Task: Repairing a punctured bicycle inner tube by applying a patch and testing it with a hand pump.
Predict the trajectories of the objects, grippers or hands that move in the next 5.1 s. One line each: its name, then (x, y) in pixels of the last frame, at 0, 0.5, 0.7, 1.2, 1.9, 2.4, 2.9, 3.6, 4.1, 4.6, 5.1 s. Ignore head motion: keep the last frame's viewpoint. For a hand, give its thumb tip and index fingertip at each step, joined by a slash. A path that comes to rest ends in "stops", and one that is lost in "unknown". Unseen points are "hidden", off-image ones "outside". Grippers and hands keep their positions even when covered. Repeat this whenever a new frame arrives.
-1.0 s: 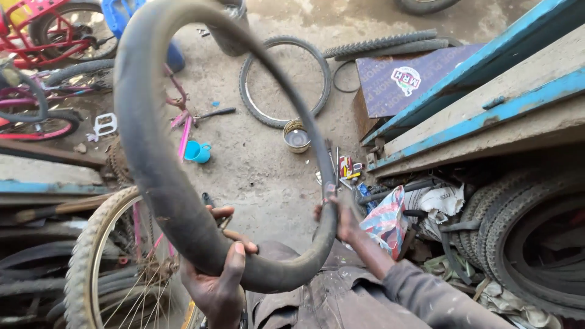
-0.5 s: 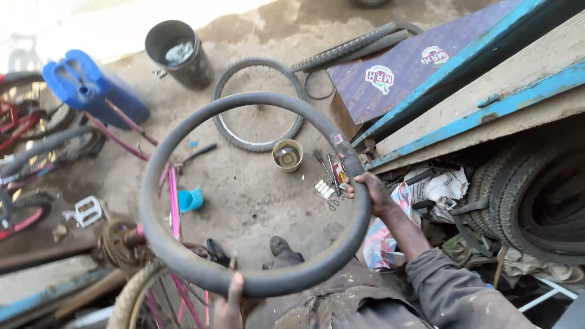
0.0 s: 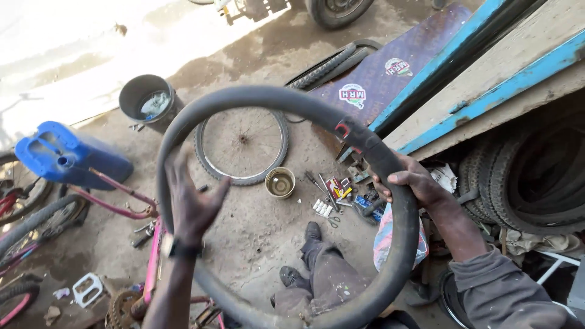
black bicycle inner tube: (343, 129) (311, 103) (300, 110) (275, 82) (270, 137) (267, 141) (272, 144) (275, 153) stops
left hand: (229, 178)/(192, 148) (227, 131)/(211, 119) (232, 147)/(218, 139) (217, 129)/(206, 124) (231, 181)/(227, 171) (239, 184)/(237, 173) (248, 174)/(251, 167) (257, 174)/(257, 171) (259, 169)/(258, 170) (262, 172)/(262, 173) (273, 180)/(272, 177)
right hand: (389, 179)/(370, 157) (364, 153)/(358, 137) (358, 170)/(362, 164) (359, 109)/(359, 98) (310, 140)/(321, 140) (298, 144)/(307, 144) (283, 156)/(293, 153) (290, 166)/(297, 164) (289, 168)/(296, 165) stops

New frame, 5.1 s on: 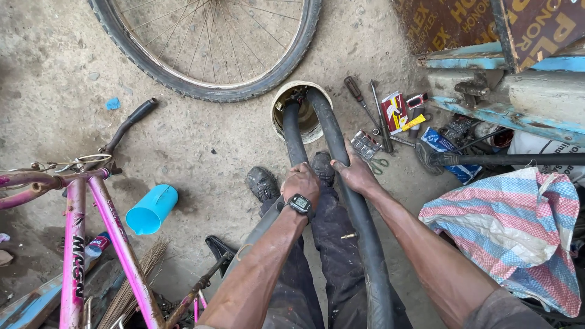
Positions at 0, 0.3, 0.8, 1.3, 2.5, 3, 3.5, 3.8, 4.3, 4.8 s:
black bicycle inner tube: (298, 97) (300, 98) (302, 110) (308, 110) (304, 101) stops
left hand: (303, 180)/(298, 163) (295, 181)/(292, 164) (271, 189)/(262, 177) (340, 199)/(318, 183) (315, 184)/(296, 169) (314, 182)/(295, 168) (312, 181)/(293, 167) (312, 182)/(293, 168) (309, 184)/(289, 169) (308, 182)/(288, 169)
right hand: (331, 162)/(344, 141) (337, 162)/(350, 141) (367, 171)/(372, 152) (351, 182)/(358, 172) (333, 161)/(347, 147) (335, 162)/(347, 144) (335, 160)/(347, 144) (334, 161)/(346, 144) (340, 160)/(351, 145) (334, 162)/(347, 144)

